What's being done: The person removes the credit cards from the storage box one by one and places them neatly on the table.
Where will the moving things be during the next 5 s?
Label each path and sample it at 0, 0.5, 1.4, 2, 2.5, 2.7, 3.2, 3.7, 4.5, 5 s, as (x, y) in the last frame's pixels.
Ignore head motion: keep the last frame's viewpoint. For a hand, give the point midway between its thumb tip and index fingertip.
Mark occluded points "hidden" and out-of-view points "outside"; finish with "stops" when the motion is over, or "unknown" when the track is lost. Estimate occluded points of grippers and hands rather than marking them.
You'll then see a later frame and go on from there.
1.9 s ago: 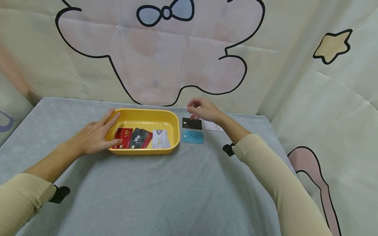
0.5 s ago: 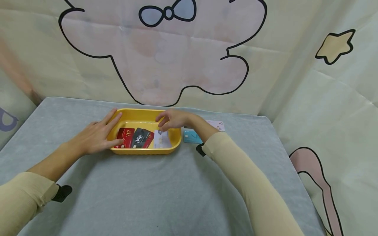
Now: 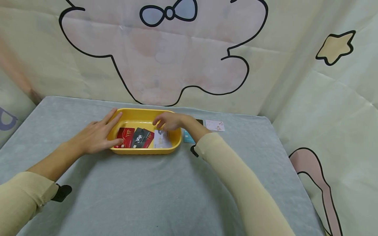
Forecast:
white VIP card with dark emblem: (162, 140) (163, 140) (162, 140) (163, 139) (163, 138) (163, 137) (168, 130) (180, 121) (206, 130) (215, 134)
right hand: (160, 130) (160, 132) (159, 132) (159, 131) (160, 131) (161, 129) (172, 119) (189, 113) (217, 126) (226, 130)

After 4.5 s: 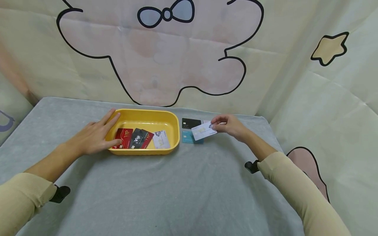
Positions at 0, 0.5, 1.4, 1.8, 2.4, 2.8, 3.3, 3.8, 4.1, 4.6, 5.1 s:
white VIP card with dark emblem: (204, 130) (213, 134) (216, 138) stops
right hand: (214, 126) (223, 130) (227, 137) (227, 138) (213, 118) (193, 114) (168, 120) (161, 125) (159, 127) (157, 129) (156, 131)

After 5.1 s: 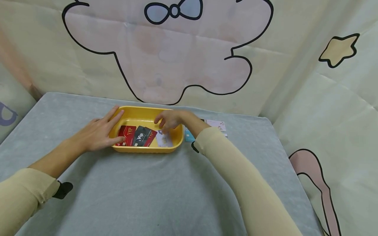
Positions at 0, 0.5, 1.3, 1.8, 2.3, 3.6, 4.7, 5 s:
white VIP card with dark emblem: (164, 139) (164, 138) (162, 139) (163, 139) (163, 137) (174, 129) (197, 135) (197, 143)
right hand: (160, 130) (161, 129) (159, 133) (161, 133) (161, 130) (181, 121) (206, 128) (205, 137)

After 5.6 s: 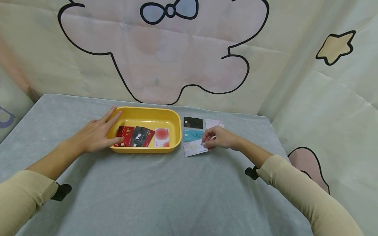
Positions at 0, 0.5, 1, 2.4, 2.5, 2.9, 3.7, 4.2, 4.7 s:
right hand: (206, 145) (207, 150) (207, 151) (167, 122) (165, 122) (162, 123) (159, 127) (161, 128) (160, 132)

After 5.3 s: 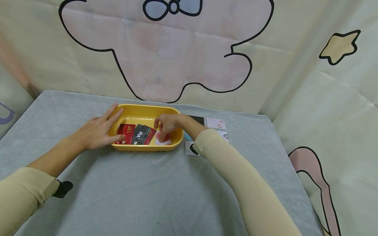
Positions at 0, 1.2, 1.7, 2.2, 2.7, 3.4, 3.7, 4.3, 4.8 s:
white card with red circles: (164, 140) (165, 145) (164, 145) (164, 146) (162, 147) (169, 145) (174, 144) (198, 139) (215, 145)
right hand: (158, 135) (160, 143) (159, 145) (162, 145) (165, 142) (173, 136) (181, 135) (208, 132) (226, 141)

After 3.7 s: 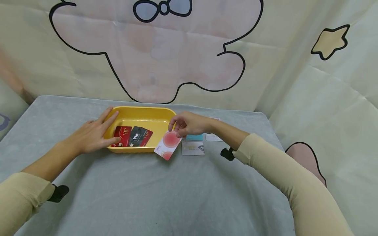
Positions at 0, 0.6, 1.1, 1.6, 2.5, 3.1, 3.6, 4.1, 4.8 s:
white card with red circles: (168, 145) (191, 138) (210, 144) (217, 147) stops
right hand: (175, 135) (203, 131) (221, 140) (228, 144) (228, 149) (226, 144) (204, 127) (173, 116) (157, 121)

